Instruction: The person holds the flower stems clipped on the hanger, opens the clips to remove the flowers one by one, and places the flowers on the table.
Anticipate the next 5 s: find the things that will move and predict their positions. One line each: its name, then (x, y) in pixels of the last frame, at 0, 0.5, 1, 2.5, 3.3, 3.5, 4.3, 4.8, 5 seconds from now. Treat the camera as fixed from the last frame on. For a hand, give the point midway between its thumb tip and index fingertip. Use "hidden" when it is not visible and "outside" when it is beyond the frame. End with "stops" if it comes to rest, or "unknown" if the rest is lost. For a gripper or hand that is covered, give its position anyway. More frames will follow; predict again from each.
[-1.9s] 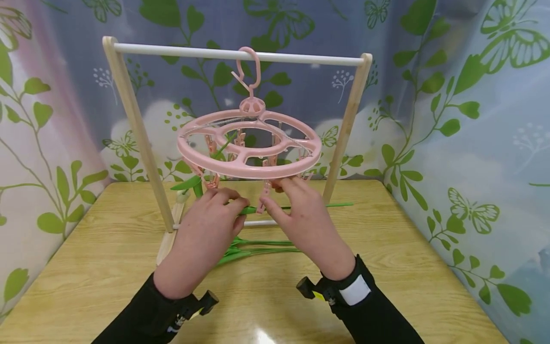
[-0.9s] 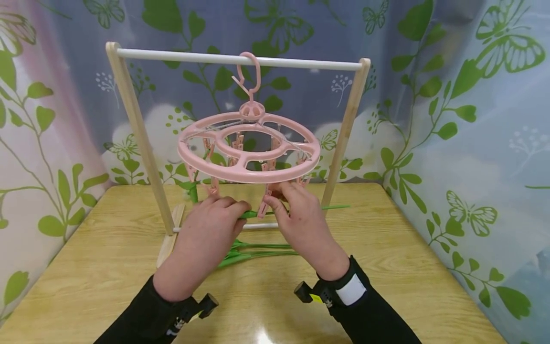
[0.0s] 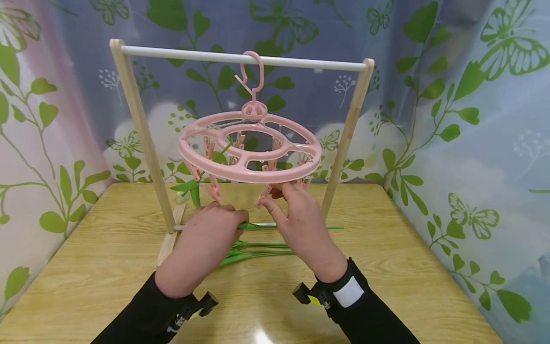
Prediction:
pale peach tulip: (249, 226) (246, 225) (246, 225) (245, 231) (245, 232) (245, 233) (245, 237) (244, 239) (244, 241)
left hand: (246, 228) (240, 230) (241, 230) (237, 231) (237, 230) (236, 229) (235, 231) (235, 238) (235, 239)
right hand: (263, 194) (264, 219) (264, 225) (262, 228) (261, 230) (261, 231) (261, 233) stops

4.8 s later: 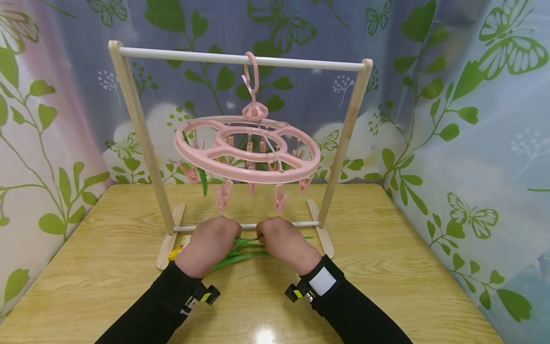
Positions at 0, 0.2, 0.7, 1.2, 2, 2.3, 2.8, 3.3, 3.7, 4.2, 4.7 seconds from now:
pale peach tulip: (244, 240) (244, 242) (244, 244) (244, 246) (243, 248) (243, 248) (244, 249) (244, 249) (242, 249) (241, 249) (238, 253)
left hand: (235, 239) (235, 240) (235, 240) (235, 241) (236, 241) (236, 242) (237, 244) (237, 243) (235, 243) (238, 249) (222, 234)
right hand: (260, 237) (260, 237) (260, 239) (261, 242) (261, 244) (262, 244) (263, 245) (263, 246) (263, 246) (262, 247) (250, 244)

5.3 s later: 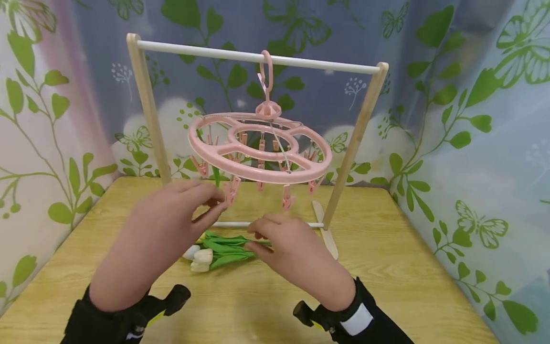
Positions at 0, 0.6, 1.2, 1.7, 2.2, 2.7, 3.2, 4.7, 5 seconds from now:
left hand: (228, 207) (245, 184) (247, 184) (234, 174) (235, 174) (246, 179) (256, 185) (252, 184) (258, 188)
right hand: (249, 237) (283, 184) (287, 180) (286, 181) (290, 180) (284, 182) (277, 185) (270, 192) (273, 191)

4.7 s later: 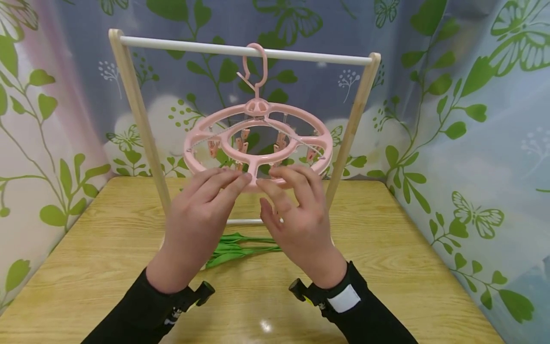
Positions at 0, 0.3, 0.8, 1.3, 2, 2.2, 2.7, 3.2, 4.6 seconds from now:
pink round clip hanger: (258, 145) (260, 145) (255, 143) (255, 143) (262, 143) (262, 143) (250, 137) (260, 139) (264, 140)
cream white tulip: (213, 177) (213, 177) (213, 177) (213, 177) (213, 177) (213, 177) (213, 177) (213, 177) (250, 210)
left hand: (245, 181) (251, 184) (237, 176) (216, 167) (251, 185) (254, 190) (224, 167) (214, 163) (237, 193)
right hand: (263, 189) (266, 188) (272, 184) (286, 176) (280, 179) (275, 182) (277, 183) (275, 181) (286, 174)

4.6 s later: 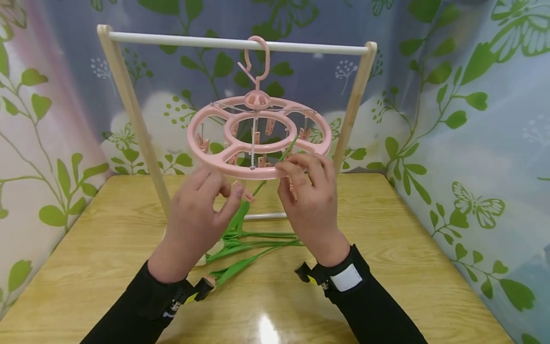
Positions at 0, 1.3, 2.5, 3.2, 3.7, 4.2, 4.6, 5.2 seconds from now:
cream white tulip: (243, 205) (234, 204) (227, 206) (236, 209) (241, 218) (247, 222) (247, 228) (243, 233)
left hand: (234, 189) (233, 204) (228, 205) (238, 207) (241, 219) (250, 225) (246, 232) (242, 238)
right hand: (283, 169) (286, 166) (295, 161) (288, 172) (260, 188) stops

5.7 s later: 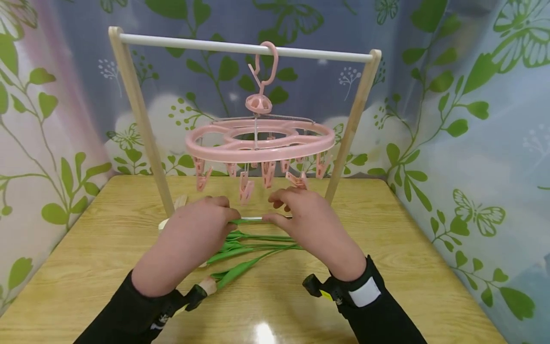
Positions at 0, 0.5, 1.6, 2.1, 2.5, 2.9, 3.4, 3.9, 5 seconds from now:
cream white tulip: (237, 221) (236, 211) (237, 216) (238, 219) (237, 222) (238, 223) (239, 223) (238, 224) (239, 235)
left hand: (239, 226) (237, 214) (237, 219) (235, 222) (234, 225) (234, 226) (235, 226) (236, 227) (234, 237)
right hand: (267, 210) (273, 212) (269, 215) (268, 218) (266, 220) (267, 221) (266, 222) (265, 221) (265, 230)

